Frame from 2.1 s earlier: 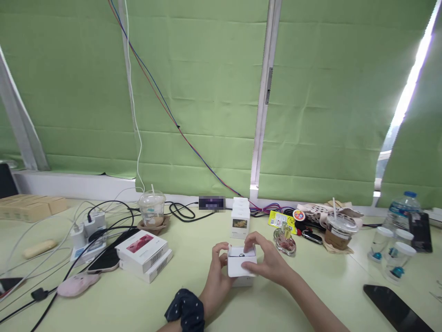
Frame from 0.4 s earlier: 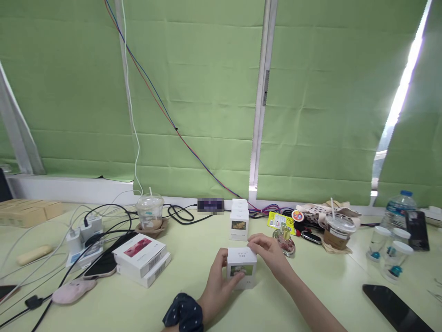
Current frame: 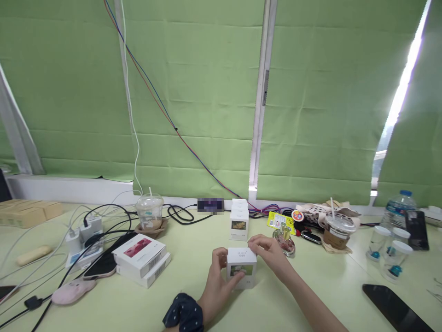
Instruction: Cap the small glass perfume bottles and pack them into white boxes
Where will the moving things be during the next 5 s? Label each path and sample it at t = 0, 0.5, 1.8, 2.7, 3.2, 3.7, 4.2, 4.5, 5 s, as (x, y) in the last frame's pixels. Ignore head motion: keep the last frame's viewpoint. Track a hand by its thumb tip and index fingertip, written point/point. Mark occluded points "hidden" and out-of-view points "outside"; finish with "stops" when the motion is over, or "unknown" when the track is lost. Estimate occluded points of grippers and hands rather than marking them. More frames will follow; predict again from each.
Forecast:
white perfume box with green flower picture: (242, 268) (241, 268) (242, 269) (241, 269) (243, 270) (243, 269) (243, 266) (244, 266) (241, 245)
left hand: (240, 270)/(230, 255) (240, 270)/(233, 251) (240, 272)/(234, 254) (240, 271)/(235, 254) (240, 272)/(240, 255) (240, 274)/(239, 253) (241, 271)/(240, 253) (240, 269)/(239, 253) (236, 247)/(236, 234)
right hand: (248, 244)/(250, 254) (248, 245)/(248, 252) (246, 249)/(250, 252) (248, 249)/(248, 255) (246, 245)/(254, 251) (248, 246)/(255, 253) (250, 244)/(257, 252) (249, 243)/(256, 251) (258, 241)/(257, 252)

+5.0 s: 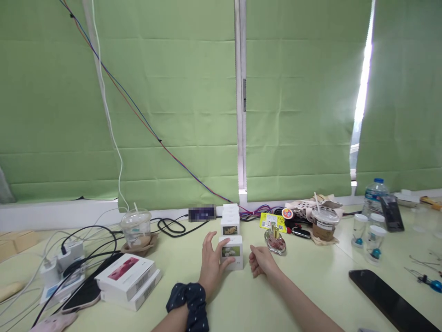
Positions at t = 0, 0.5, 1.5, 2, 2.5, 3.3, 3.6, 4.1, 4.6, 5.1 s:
white perfume box with green flower picture: (232, 252) (231, 238) (225, 239) stops
white perfume box with red flower picture: (126, 274) (126, 274) (126, 274) (140, 269) (152, 265) (226, 272) (226, 274) (229, 289) stops
pink glass perfume bottle with gold cap: (277, 244) (277, 244) (277, 244) (275, 245) (274, 243) (271, 244) (269, 245) (224, 257) (228, 262) (229, 264)
left hand: (229, 255)/(228, 241) (227, 242)/(227, 226) unknown
right hand: (251, 245)/(250, 256) (249, 252)/(250, 260) (249, 258)/(251, 264) (276, 231)/(281, 224) (281, 249)/(278, 231) (278, 244)/(273, 230) (272, 240)/(269, 227) (231, 258)/(237, 231) (237, 268)/(233, 239) (237, 273)/(231, 247)

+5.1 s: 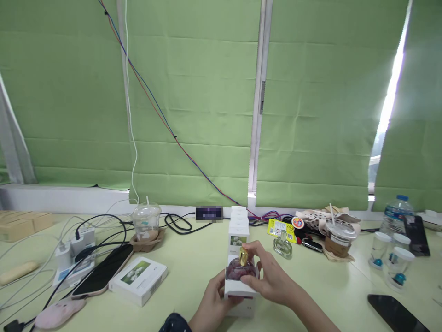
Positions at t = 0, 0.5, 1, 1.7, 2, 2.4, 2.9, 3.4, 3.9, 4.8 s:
white perfume box with red flower picture: (240, 296) (241, 295) (241, 295) (241, 293) (240, 293) (241, 294) (240, 294) (240, 292) (240, 292) (238, 281)
left hand: (246, 298)/(245, 275) (247, 297)/(246, 280) (247, 298)/(245, 280) (246, 298)/(243, 282) (247, 299)/(244, 279) (238, 294)/(225, 273) (237, 294)/(235, 278) (234, 284)/(237, 273) (231, 284)/(230, 274) (234, 286)/(232, 262)
right hand: (248, 279)/(244, 251) (245, 262)/(240, 258) (241, 281)/(240, 269) (242, 283)/(242, 283) (241, 285)/(238, 285) (244, 288)/(239, 277) (247, 283)/(244, 265) (246, 264)/(242, 265) (244, 262)/(245, 276) (255, 244)/(259, 255)

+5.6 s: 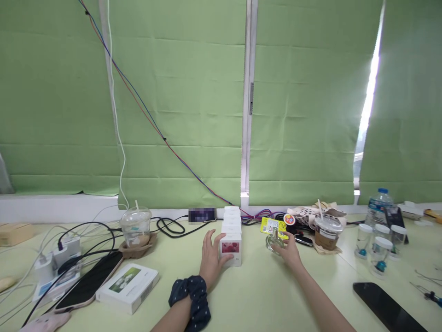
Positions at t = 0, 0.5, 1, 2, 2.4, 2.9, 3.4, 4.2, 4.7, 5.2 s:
white perfume box with green flower picture: (128, 286) (128, 286) (128, 286) (130, 291) (190, 300) (238, 290) (236, 279) (226, 269) (226, 272) (226, 268)
left hand: (227, 251)/(225, 236) (228, 248)/(224, 233) (227, 244)/(222, 227) (127, 292)/(92, 299) (182, 308)/(168, 289) (230, 300)/(224, 268) (229, 293)/(222, 265) (213, 256)/(213, 264) (217, 265)/(215, 262) (224, 271)/(220, 248)

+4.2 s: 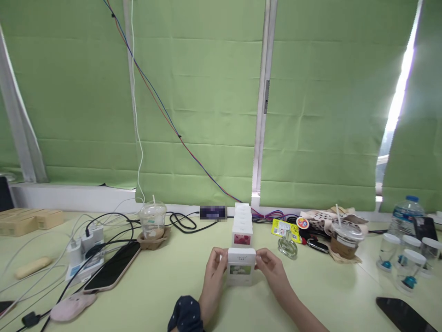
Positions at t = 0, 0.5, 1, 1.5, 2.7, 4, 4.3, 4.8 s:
white perfume box with green flower picture: (241, 267) (241, 269) (241, 266) (241, 265) (248, 282) stops
pale green glass perfume bottle: (287, 246) (287, 246) (287, 246) (286, 244) (252, 248) (244, 265) (244, 267) hidden
left hand: (227, 253)/(227, 261) (231, 262)/(229, 259) (237, 268)/(233, 245) (237, 267)/(232, 243) (244, 278)/(238, 251) (247, 282)/(245, 266) stops
right hand: (256, 258)/(255, 261) (253, 267)/(255, 255) (252, 267)/(250, 247) (279, 243)/(283, 227) (257, 250)/(260, 226) (249, 270)/(242, 256) (249, 268)/(242, 263) (248, 268)/(241, 273)

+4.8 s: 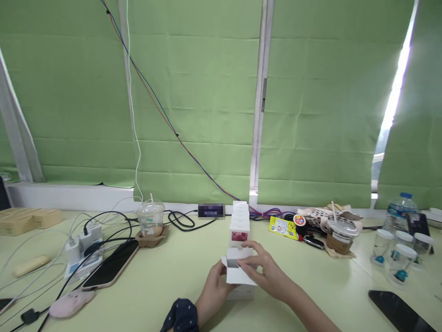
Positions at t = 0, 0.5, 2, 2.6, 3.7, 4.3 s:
left hand: (243, 279)/(241, 263) (242, 278)/(226, 259) (240, 278)/(235, 265) (234, 271)/(236, 263) (233, 271)/(232, 255) (240, 282)/(237, 260)
right hand: (244, 264)/(237, 268) (245, 266)/(240, 265) (252, 288)/(248, 263) (248, 251)/(243, 259) (245, 254)/(245, 261) (246, 253)/(247, 259)

